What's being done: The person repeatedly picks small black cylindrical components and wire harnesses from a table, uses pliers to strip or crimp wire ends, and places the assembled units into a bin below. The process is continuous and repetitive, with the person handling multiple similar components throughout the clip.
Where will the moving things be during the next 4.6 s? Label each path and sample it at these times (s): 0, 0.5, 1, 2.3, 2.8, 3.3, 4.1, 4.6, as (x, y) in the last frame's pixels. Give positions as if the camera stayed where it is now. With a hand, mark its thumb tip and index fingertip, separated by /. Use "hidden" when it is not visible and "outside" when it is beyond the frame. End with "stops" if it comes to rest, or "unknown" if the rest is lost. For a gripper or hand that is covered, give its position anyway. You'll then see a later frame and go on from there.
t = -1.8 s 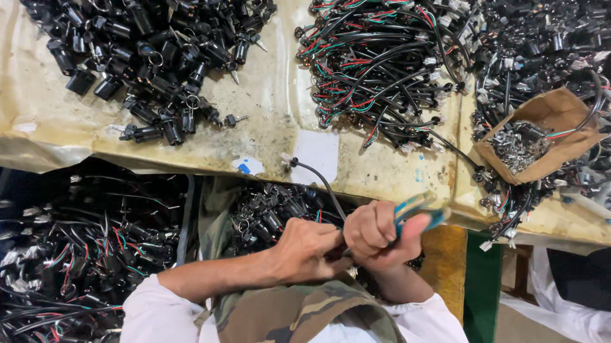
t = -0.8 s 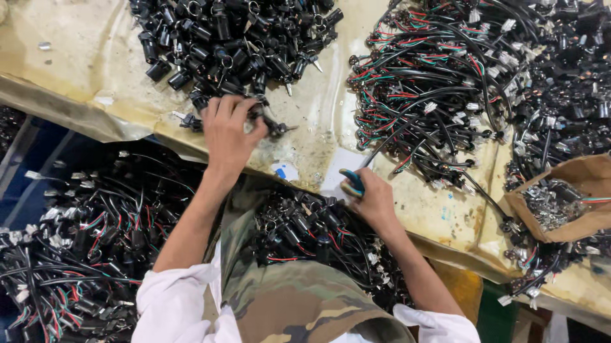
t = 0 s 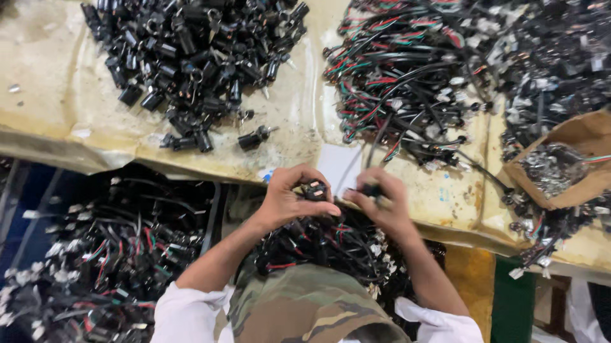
blue-handled pliers: (370, 191) (397, 218) (378, 227) (409, 241) (360, 73) (331, 177) (367, 218) (456, 251)
black cylindrical key switch: (313, 191) (324, 189) (324, 197) (348, 245) hidden hidden hidden hidden
black wire harness: (372, 151) (374, 165) (357, 179) (344, 193) (338, 243) hidden hidden hidden
black cylindrical key switch: (253, 139) (253, 139) (253, 139) (253, 139) (253, 139) (261, 143) (328, 218) (343, 253)
black wire harness: hidden hidden hidden hidden hidden (332, 126) (349, 173) (378, 205)
left hand: (338, 208)/(330, 190) (338, 199)/(340, 197) (329, 186)/(332, 184) (356, 260)/(350, 242) (302, 268)/(318, 250) (268, 149)/(260, 132) (340, 233)/(339, 214) (354, 258)/(354, 245)
right hand: (346, 192)/(359, 183) (363, 214)/(378, 206) (348, 224)/(361, 216) (412, 249)/(386, 243) (368, 70)/(370, 57) (328, 179)/(329, 167) (352, 219)/(362, 209) (480, 279)/(424, 256)

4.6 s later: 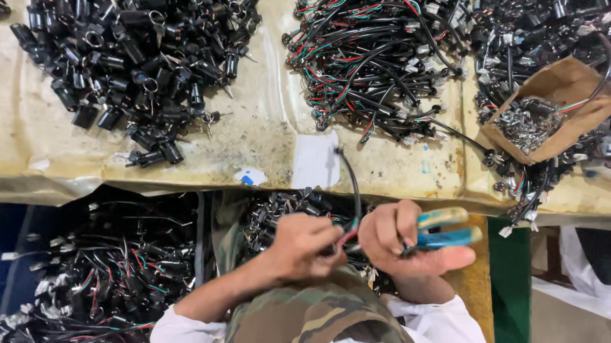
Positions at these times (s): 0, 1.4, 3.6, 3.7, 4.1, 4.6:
blue-handled pliers: (434, 232) (369, 143) (369, 143) (351, 141) (351, 160) (372, 145)
bundle of wired key switches: (291, 217) (323, 248) (91, 286) stops
bunch of black wire harnesses: (368, 62) (368, 62) (368, 62) (368, 62) (368, 35) (385, 43)
left hand: (340, 251)/(338, 238) (364, 265)/(375, 205) unknown
right hand: (459, 257)/(405, 240) (368, 292)/(363, 293) (331, 158)/(354, 129) (338, 157)/(358, 131) (352, 158)/(358, 139) (365, 136)/(377, 122)

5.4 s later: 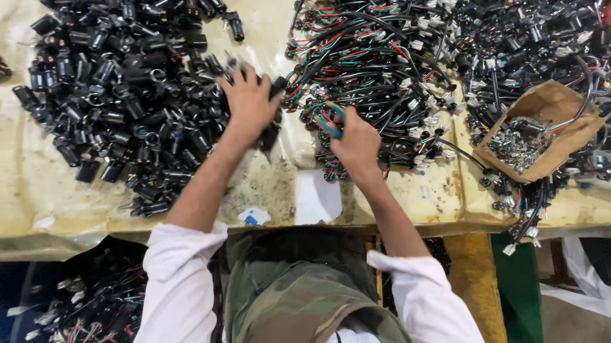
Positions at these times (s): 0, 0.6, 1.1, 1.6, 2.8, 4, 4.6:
blue-handled pliers: (331, 121) (499, 61) (307, 206) (305, 211) (315, 210) (390, 271) (404, 269)
handful of black key switches: (250, 110) (222, 154) stops
black cylindrical key switch: hidden (266, 116) (282, 209) (12, 65) hidden hidden hidden
black wire harness: hidden (409, 70) (308, 152) (305, 156) (306, 161) (317, 236) (321, 239)
black cylindrical key switch: hidden hidden hidden hidden (211, 188) (325, 303) (326, 301)
left hand: (279, 98)/(262, 77) (281, 127)/(277, 111) (292, 223)/(292, 201) (55, 72)/(42, 54) (230, 190)/(220, 169) (338, 303)/(330, 291) (345, 304)/(334, 292)
right hand: (333, 128)/(344, 119) (472, 75)/(453, 69) (310, 211)/(307, 193) (308, 211)/(307, 197) (303, 218)/(311, 209) (416, 292)/(374, 286) (407, 270)/(379, 286)

